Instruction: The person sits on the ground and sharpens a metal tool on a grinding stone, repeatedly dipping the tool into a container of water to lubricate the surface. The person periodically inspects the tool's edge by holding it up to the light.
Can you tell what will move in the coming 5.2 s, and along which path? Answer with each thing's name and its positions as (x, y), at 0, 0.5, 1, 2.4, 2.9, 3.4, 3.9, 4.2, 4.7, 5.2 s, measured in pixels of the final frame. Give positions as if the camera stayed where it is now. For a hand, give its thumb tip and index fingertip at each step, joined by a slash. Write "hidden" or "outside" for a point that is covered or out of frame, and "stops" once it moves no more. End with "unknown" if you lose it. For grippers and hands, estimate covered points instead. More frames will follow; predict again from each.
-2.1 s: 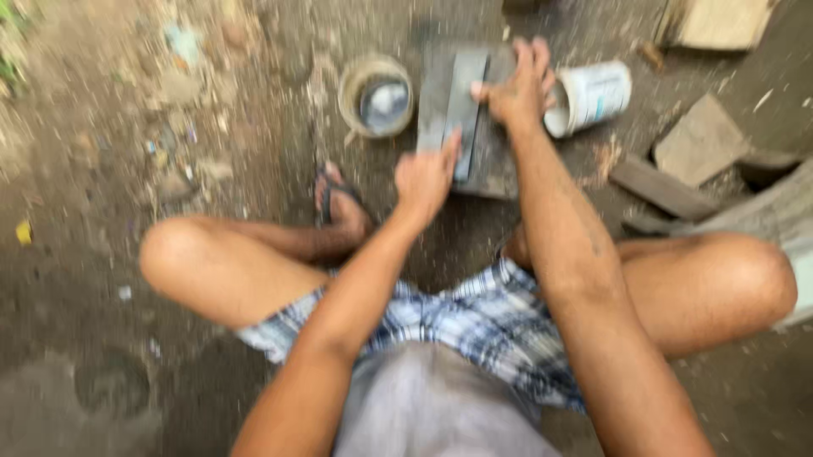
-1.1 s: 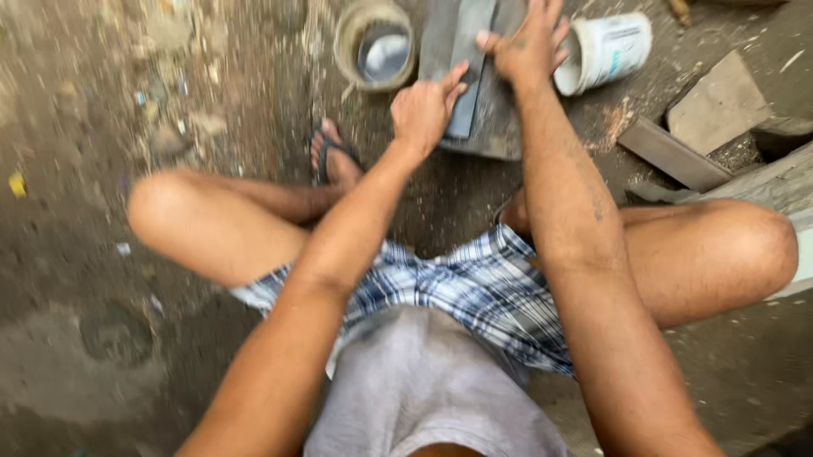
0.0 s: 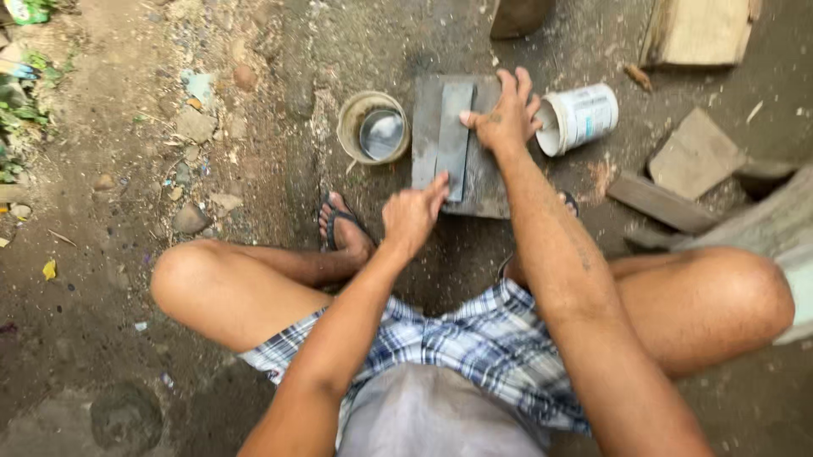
dark slotted metal clipper blade: (442, 189) (453, 171) (448, 159) hidden (423, 173) (425, 184) (465, 199) (474, 203) (474, 211) (469, 212)
left hand: (450, 183)/(452, 162) (452, 180)/(451, 160) (453, 178)/(454, 157) (385, 149)/(389, 150) (423, 168)/(418, 159) (445, 182)/(437, 170) (458, 205)/(456, 195) (464, 210)/(461, 199) (471, 210)/(452, 195) (474, 214)/(452, 196)
right hand: (462, 124)/(500, 75) (466, 117)/(501, 66) (463, 120)/(501, 70) (479, 145)/(516, 94) (469, 125)/(509, 77) (573, 63)/(588, 47) (515, 220)/(519, 202) (512, 224)/(518, 208) (509, 234)/(511, 229) (503, 232)/(505, 228)

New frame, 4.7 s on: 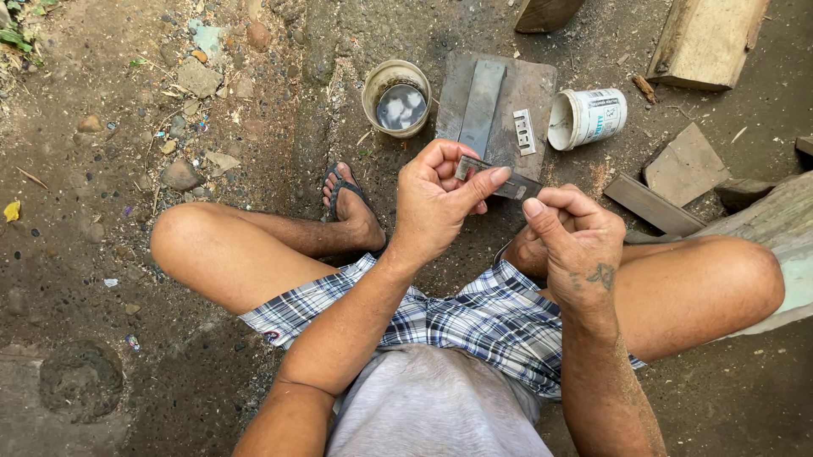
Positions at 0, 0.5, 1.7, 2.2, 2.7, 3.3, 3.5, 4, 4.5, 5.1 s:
dark slotted metal clipper blade: (500, 179) (494, 181) (480, 203) (469, 205) (433, 140) (414, 130) (409, 128) (468, 147) (460, 155) (459, 165)
left hand: (500, 175)/(481, 160) (502, 180)/(479, 163) (471, 203)/(499, 152) (452, 177)/(481, 161) (430, 129)/(430, 113) (399, 125)/(399, 118) (426, 138)/(424, 128) (463, 150)/(463, 135) (460, 162)/(455, 145) (460, 176)/(457, 154)
right hand: (530, 205)/(531, 202) (523, 204)/(524, 201) (476, 245)/(489, 237) (472, 241)/(482, 234) (489, 222)/(499, 208) (518, 212)/(523, 202) (524, 190)/(525, 181) (535, 166)/(545, 162) (488, 92)/(529, 56) (479, 96)/(515, 66)

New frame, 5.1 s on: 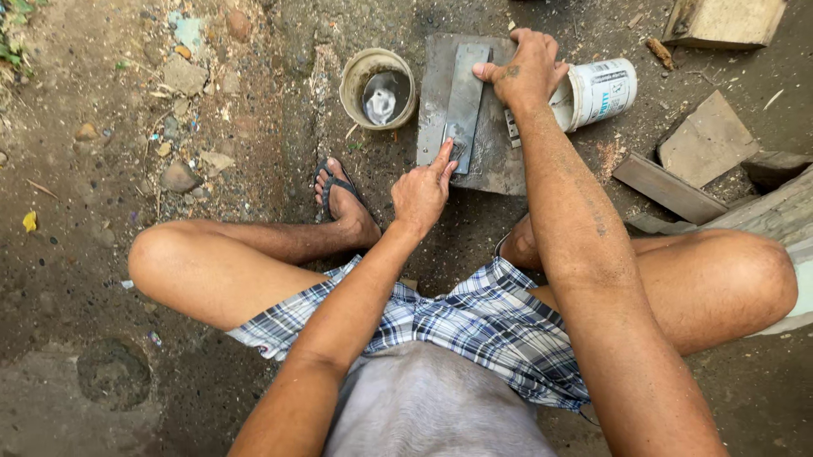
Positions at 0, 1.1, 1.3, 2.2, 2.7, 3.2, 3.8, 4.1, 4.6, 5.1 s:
dark slotted metal clipper blade: (453, 152) (462, 119) (457, 158) (455, 167) (460, 129) (461, 142) (458, 139) (457, 150) (457, 155) (468, 115)
left hand: (454, 164)/(450, 140) (456, 145)/(461, 125) (457, 152)/(462, 134) (459, 154)/(461, 131) (459, 146)/(463, 128) (460, 150)/(461, 129) (461, 150)/(467, 128) (458, 153)/(468, 131) (459, 150)/(460, 128) (459, 145)/(466, 125)

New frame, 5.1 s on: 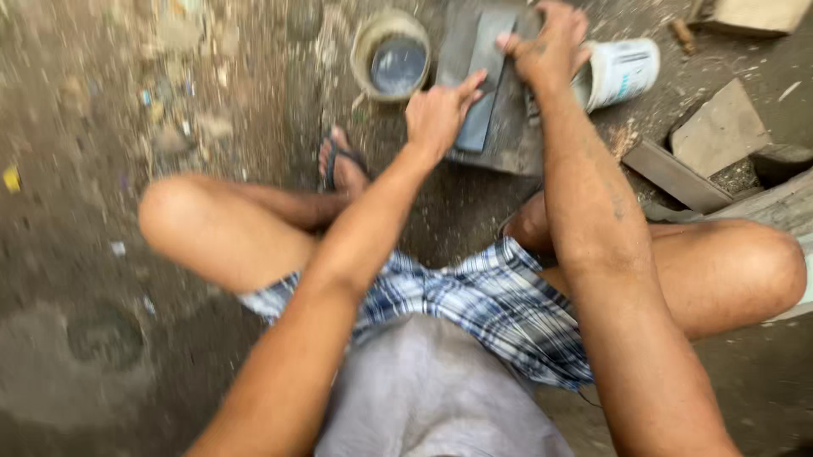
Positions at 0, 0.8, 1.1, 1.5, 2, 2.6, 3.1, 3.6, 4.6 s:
dark slotted metal clipper blade: (479, 89) (463, 134) (464, 134) (472, 106) (462, 141) (461, 140) (463, 130) (470, 92) (462, 129)
left hand: (468, 120)/(476, 100) (467, 130)/(468, 109) (474, 127)/(477, 104) (467, 122)/(477, 98) (463, 132)/(469, 106) (463, 137)/(470, 112) (464, 130)/(461, 107) (464, 117)/(471, 93) (464, 125)/(465, 103)

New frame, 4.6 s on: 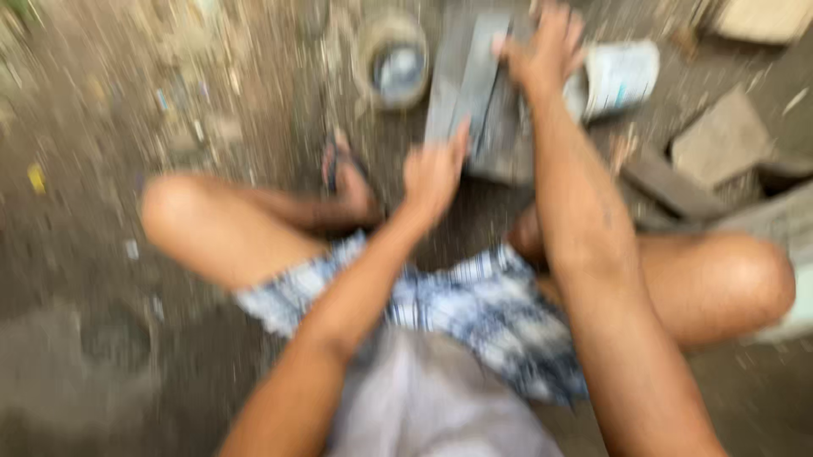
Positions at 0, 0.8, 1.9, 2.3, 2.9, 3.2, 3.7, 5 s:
dark slotted metal clipper blade: (464, 137) (472, 116) (460, 142) (461, 143) (458, 133) (456, 125) (456, 129) (467, 137)
left hand: (465, 133)/(467, 112) (471, 137)/(472, 116) (463, 133)/(471, 109) (462, 143)/(466, 128) (457, 134)/(448, 124) (460, 143)/(460, 110) (457, 139)/(456, 111) (468, 139)/(470, 115)

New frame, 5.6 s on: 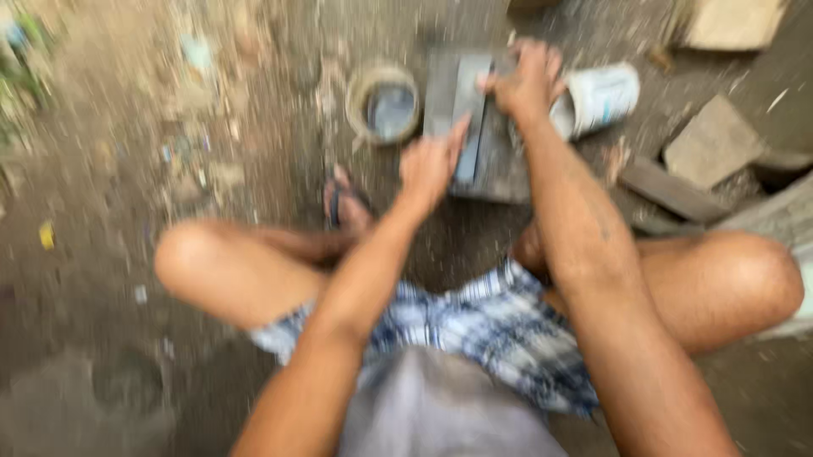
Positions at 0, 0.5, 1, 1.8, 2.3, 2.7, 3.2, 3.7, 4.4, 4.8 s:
dark slotted metal clipper blade: (461, 132) (459, 176) (460, 144) (458, 159) (458, 169) (459, 160) (458, 156) (458, 156) (450, 175) (458, 153)
left hand: (462, 155)/(466, 133) (461, 165)/(463, 140) (458, 161)/(461, 140) (459, 165)/(464, 141) (460, 164)/(461, 145) (463, 160)/(468, 139) (464, 165)/(464, 142) (461, 169)/(455, 147) (459, 164)/(460, 146) (460, 160)/(467, 139)

